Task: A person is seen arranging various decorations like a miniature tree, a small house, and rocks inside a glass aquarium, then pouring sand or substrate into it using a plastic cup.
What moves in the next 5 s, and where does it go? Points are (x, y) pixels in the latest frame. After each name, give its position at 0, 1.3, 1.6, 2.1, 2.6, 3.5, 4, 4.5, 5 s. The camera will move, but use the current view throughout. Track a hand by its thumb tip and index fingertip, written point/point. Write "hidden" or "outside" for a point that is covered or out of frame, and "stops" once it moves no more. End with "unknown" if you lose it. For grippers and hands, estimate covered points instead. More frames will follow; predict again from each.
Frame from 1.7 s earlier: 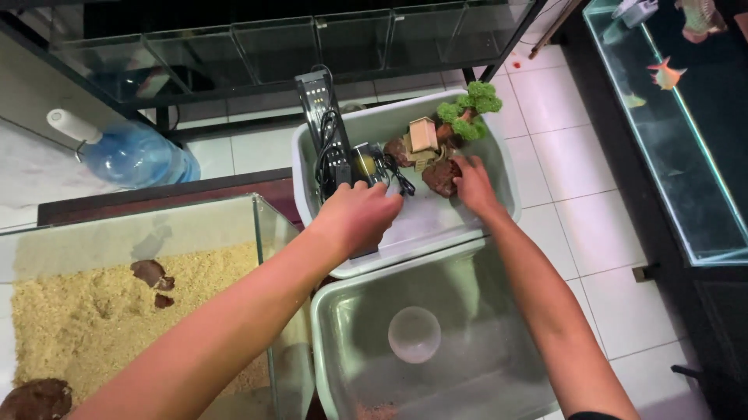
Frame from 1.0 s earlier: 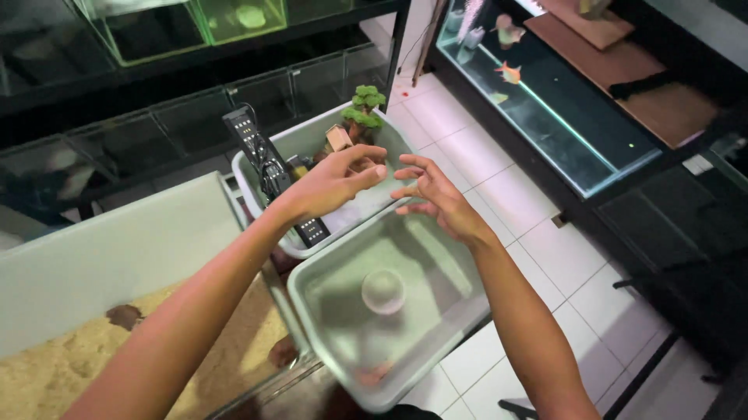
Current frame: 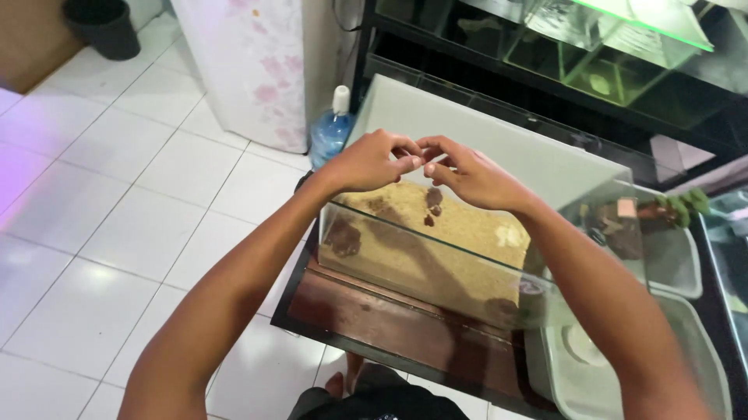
large reddish-brown lava rock: (342, 239) (443, 171) (478, 149) (467, 158) (477, 139) (463, 159) (465, 157) (474, 148) (469, 148)
left hand: (417, 163)/(424, 160) (457, 136)/(435, 136) (517, 122)/(513, 128) (505, 131)/(480, 129) (524, 123)/(499, 119) (480, 178)/(490, 135) (466, 176)/(504, 118) (494, 168)/(505, 77) (488, 168)/(491, 133)
right hand: (425, 164)/(413, 146) (444, 181)/(456, 142) (501, 148)/(529, 105) (520, 146)/(503, 131) (486, 156)/(498, 128) (495, 187)/(494, 132) (508, 158)/(509, 122) (489, 163)/(503, 117) (498, 173)/(505, 127)

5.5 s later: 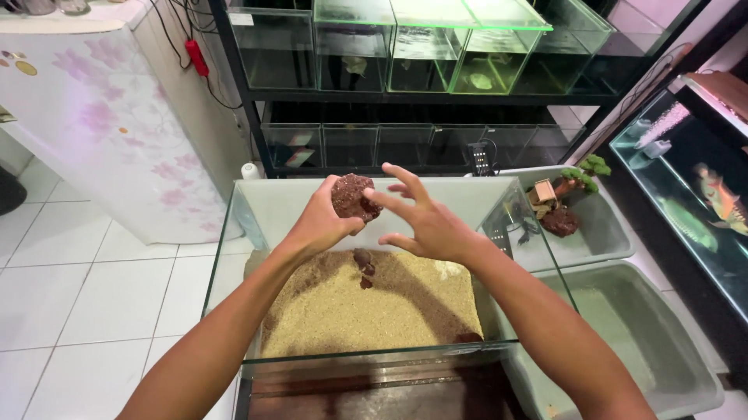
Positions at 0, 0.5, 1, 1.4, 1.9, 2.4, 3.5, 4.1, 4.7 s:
large reddish-brown lava rock: (354, 198) (370, 217) (389, 206) (375, 209) (369, 186) (369, 225) (391, 219) (623, 286) (643, 238)
left hand: (359, 226)/(356, 193) (364, 186)/(374, 200) (411, 200)/(402, 175) (393, 202)/(379, 178) (323, 161)/(359, 172) (346, 184)/(378, 195) (403, 253)/(386, 196) (633, 329)/(657, 265) (670, 253)/(669, 216)
right hand: (379, 240)/(371, 198) (396, 219)/(375, 195) (455, 164)/(401, 130) (411, 172)/(373, 155) (378, 204)/(373, 182) (374, 208)/(353, 175) (407, 220)/(410, 185) (613, 324)/(668, 272) (641, 265)/(679, 208)

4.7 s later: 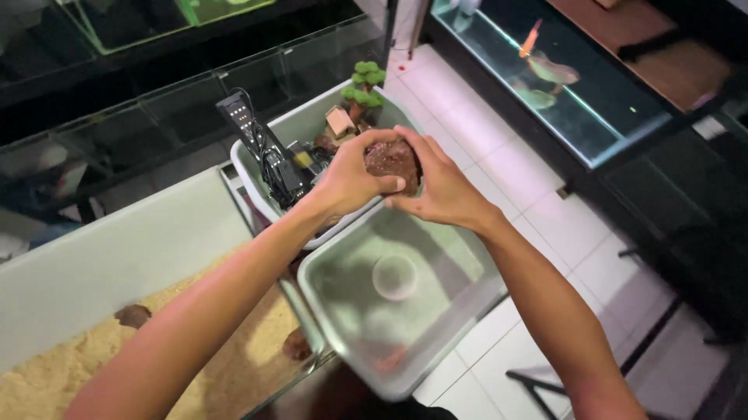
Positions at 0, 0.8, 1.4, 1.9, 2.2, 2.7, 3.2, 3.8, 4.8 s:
bunch of small dark red-brown rocks: (133, 316) (133, 316) (133, 316) (133, 316) (133, 316) (133, 316) (133, 316) (147, 324) (20, 339)
left hand: (404, 183)/(398, 136) (329, 164)/(335, 145) (351, 138)/(350, 131) (338, 200)/(355, 193) (110, 316)/(134, 297) outside (27, 372)/(59, 358) (49, 361)/(71, 354) (16, 364)/(43, 354)
right hand: (385, 207)/(396, 127) (390, 181)/(385, 149) (370, 144)/(366, 134) (347, 215)/(348, 204) (139, 325)/(133, 311) outside (126, 332)/(91, 333) (153, 305)/(145, 308) (180, 331)/(167, 331)

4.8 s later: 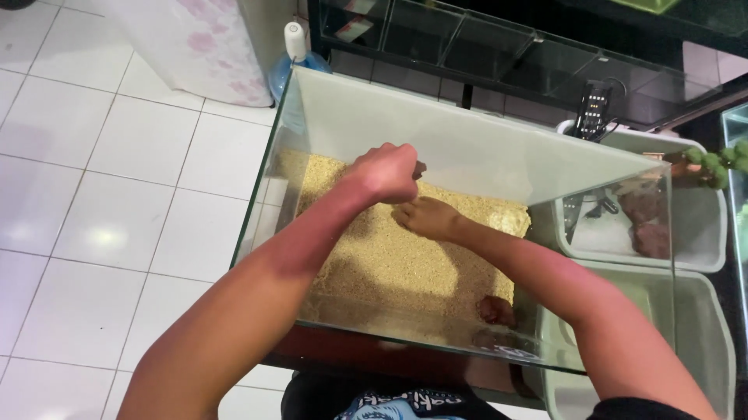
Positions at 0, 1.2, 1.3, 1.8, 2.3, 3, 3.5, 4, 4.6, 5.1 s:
bunch of small dark red-brown rocks: (415, 170) (445, 196) (435, 199) (431, 189) (454, 207) (469, 165) (582, 202) outside (696, 249) (598, 226)
left hand: (409, 187)/(412, 190) (455, 138)/(477, 185) (448, 142)/(468, 184) (454, 154)/(443, 176) (467, 149)/(473, 186) (482, 173)/(494, 139) (614, 226)/(611, 161) outside (716, 253)/(729, 236) (656, 234)/(673, 229)
right hand: (408, 225)/(401, 217) (454, 214)/(446, 193) (461, 212)/(462, 193) (486, 197)/(480, 177) (469, 237)/(471, 183) (458, 207)/(469, 167) (556, 241)/(598, 190) outside (693, 261)/(712, 240) (607, 238)/(605, 227)

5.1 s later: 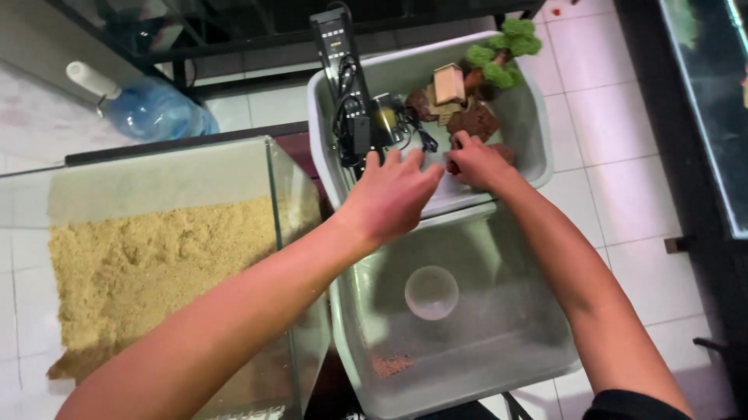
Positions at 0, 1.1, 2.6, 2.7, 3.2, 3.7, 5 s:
bunch of small dark red-brown rocks: (456, 165) hidden (423, 193) stops
cream-white rock: (259, 251) (259, 251) (259, 251) (259, 251) (259, 251) (247, 261) outside
left hand: (411, 193)/(426, 181) (479, 300)/(472, 290) (85, 298)/(103, 287) (83, 297)/(101, 287) (93, 305)/(112, 297) (86, 313)/(106, 303) (38, 314)/(20, 330)
right hand: (458, 179)/(452, 167) (487, 320)/(489, 286) (309, 240)/(310, 207) (302, 251)/(306, 208) (325, 235)/(310, 206) (264, 264)/(278, 213) (60, 375)/(37, 274)

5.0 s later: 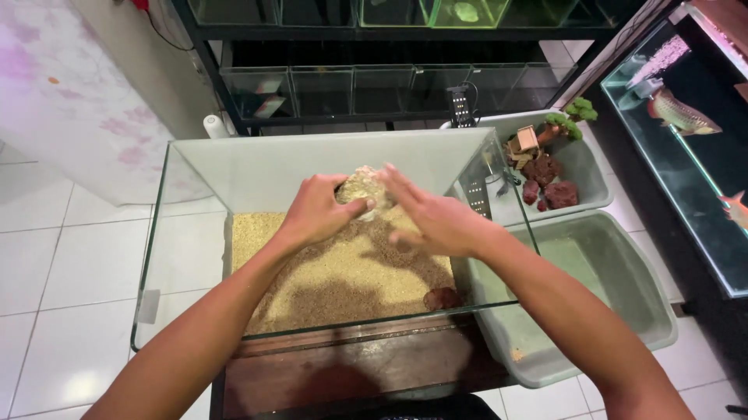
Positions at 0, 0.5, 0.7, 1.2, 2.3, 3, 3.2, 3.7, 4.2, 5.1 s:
cream-white rock: (362, 191) (356, 206) (366, 211) (381, 194) (351, 205) (433, 150) (363, 201) (352, 216) (341, 205) (347, 220)
left hand: (371, 203)/(355, 215) (362, 204)/(342, 215) (376, 217)/(354, 227) (369, 175)/(373, 183) (364, 231)/(347, 212) (270, 139)/(302, 146) (328, 157)/(378, 160) (333, 180)/(353, 185) (325, 164)/(350, 184) (329, 163)/(354, 176)
right hand: (384, 242)/(378, 176) (400, 230)/(381, 189) (379, 243)/(376, 190) (395, 196)/(392, 172) (361, 261)/(349, 203) (455, 157)/(450, 121) (375, 207)/(365, 173) (356, 223)/(344, 194) (452, 146)/(418, 143) (366, 286)/(335, 208)

